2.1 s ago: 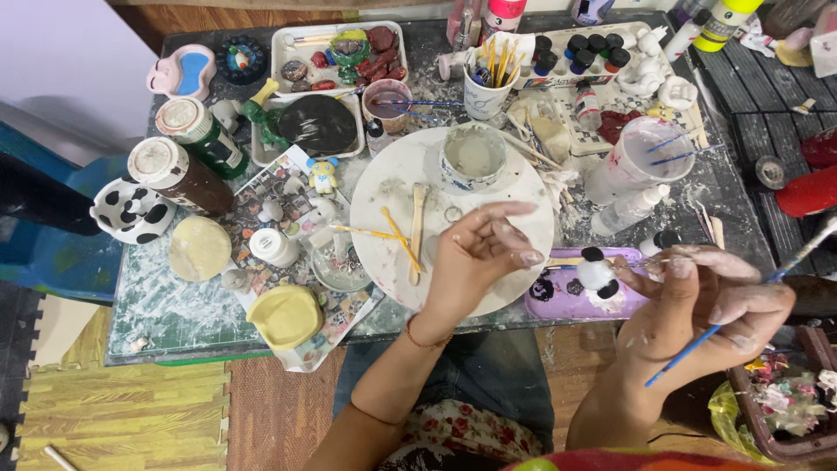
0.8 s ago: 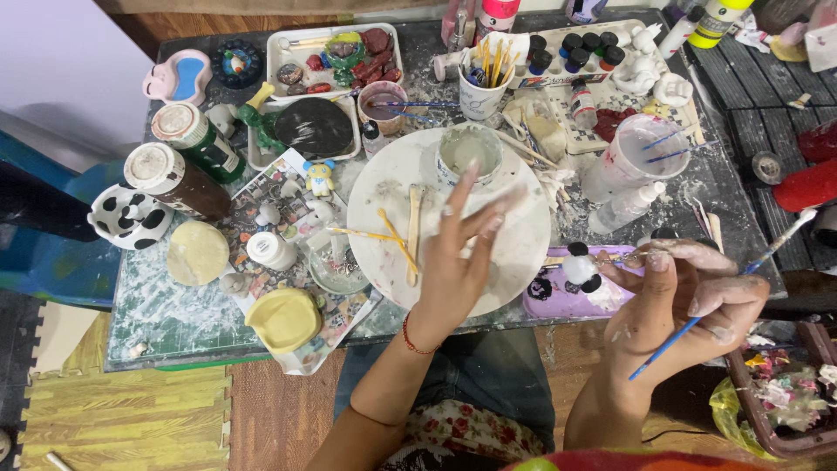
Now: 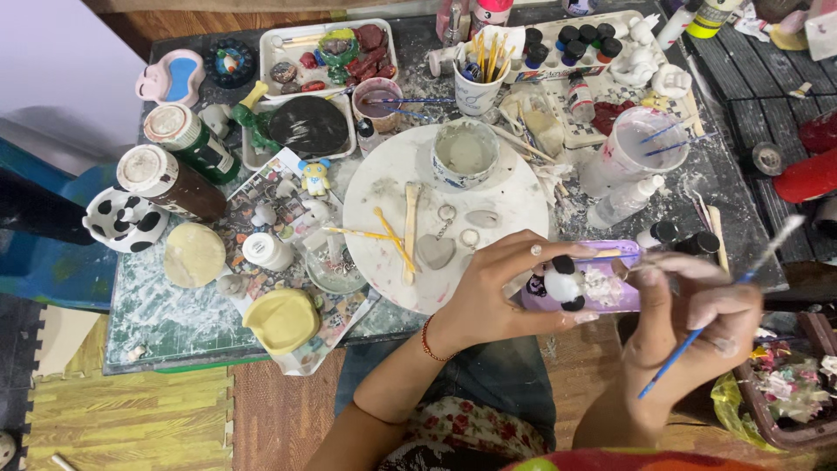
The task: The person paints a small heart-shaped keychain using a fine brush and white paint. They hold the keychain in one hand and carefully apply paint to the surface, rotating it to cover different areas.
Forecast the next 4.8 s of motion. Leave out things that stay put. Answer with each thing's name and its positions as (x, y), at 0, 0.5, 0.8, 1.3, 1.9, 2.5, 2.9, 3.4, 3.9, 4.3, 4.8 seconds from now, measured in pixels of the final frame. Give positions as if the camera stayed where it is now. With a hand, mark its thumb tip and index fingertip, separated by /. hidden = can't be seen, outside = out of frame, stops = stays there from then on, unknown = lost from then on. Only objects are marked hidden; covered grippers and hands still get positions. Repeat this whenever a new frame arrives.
black and white panda keychain: (564, 284) (565, 286) (554, 272) (551, 270) (550, 267) stops
fine blue-handled paintbrush: (719, 307) (746, 378) (690, 381) (614, 362) (617, 365) (607, 367) (612, 364) (601, 364) (609, 361) (618, 365) (595, 365)
left hand: (571, 321)/(578, 249) (573, 315)/(575, 246) (571, 298)/(561, 229) (571, 294)/(555, 224) (573, 289)/(551, 222) stops
right hand: (653, 271)/(687, 311) (675, 371)/(691, 297) (660, 393)/(681, 356) (605, 352)/(622, 342) (603, 347)/(616, 337) (600, 355)/(652, 352) (600, 350)/(623, 345) (593, 347)/(619, 344) (595, 346)/(614, 344) (607, 350)/(623, 342) (584, 339)/(595, 341)

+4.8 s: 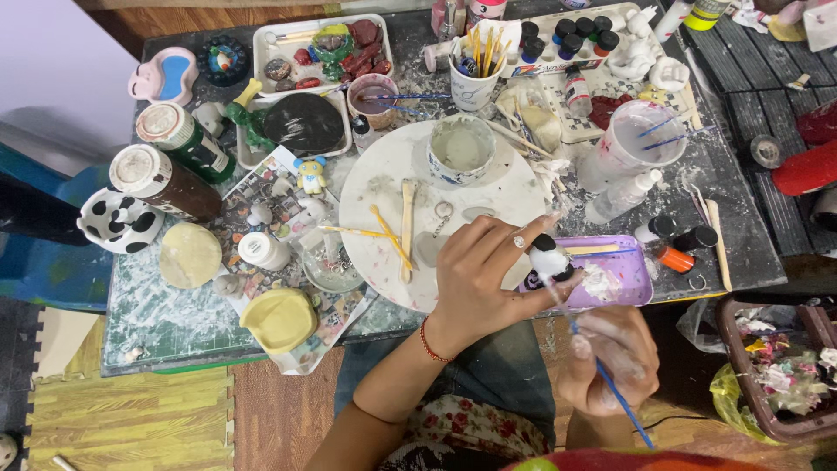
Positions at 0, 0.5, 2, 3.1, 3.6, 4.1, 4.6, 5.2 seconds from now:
black and white panda keychain: (549, 259) (549, 258) (553, 270) (557, 322) (554, 310) (547, 313) (547, 322) (542, 307)
fine blue-handled paintbrush: (595, 362) (596, 364) (647, 330) (682, 291) (690, 287) (701, 302) (719, 312) (672, 299)
left hand: (573, 281)/(547, 216) (574, 279)/(545, 218) (571, 300)/(563, 227) (559, 360)/(576, 298) (556, 350)/(577, 288) (548, 356)/(571, 297) (541, 367)/(577, 310) (535, 352)/(578, 285)
right hand: (583, 336)/(595, 338) (587, 339)/(600, 337) (631, 302)/(640, 304) (611, 270)/(662, 297) (612, 278)/(674, 286) (616, 281)/(677, 272) (629, 294)/(690, 284) (610, 279)/(658, 282)

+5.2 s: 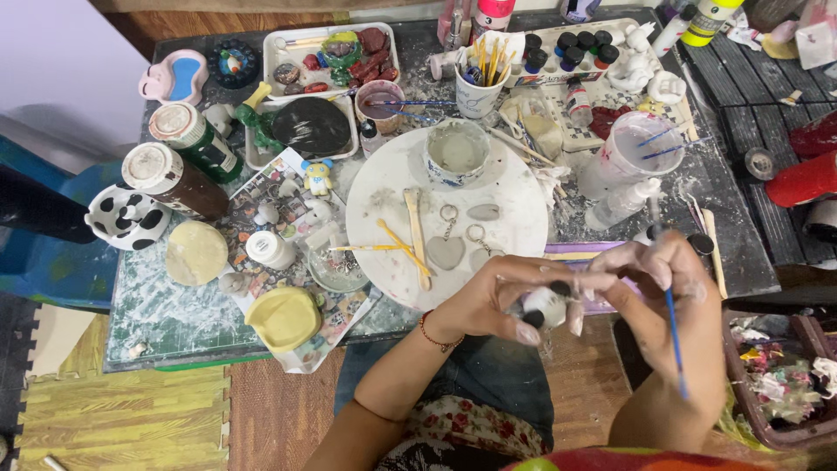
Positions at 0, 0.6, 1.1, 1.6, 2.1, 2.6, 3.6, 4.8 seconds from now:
black and white panda keychain: (544, 306) (543, 297) (548, 306) (549, 306) (546, 321) (545, 328) (541, 271) (537, 265)
fine blue-handled paintbrush: (668, 298) (669, 328) (681, 341) (719, 343) (714, 316) (692, 313) (631, 362) (583, 346)
left hand: (538, 347)/(579, 285) (535, 330)/(581, 282) (540, 351)/(575, 288) (541, 351)/(574, 287) (534, 365)/(576, 308) (532, 370)/(578, 317) (510, 284)/(588, 272) (512, 282)/(568, 288)
right hand: (609, 280)/(656, 283) (576, 297)/(645, 321) (587, 290)/(652, 327) (616, 285)/(676, 337) (621, 286)/(692, 307) (611, 291)/(670, 308) (639, 357)/(642, 343) (563, 316)/(586, 322)

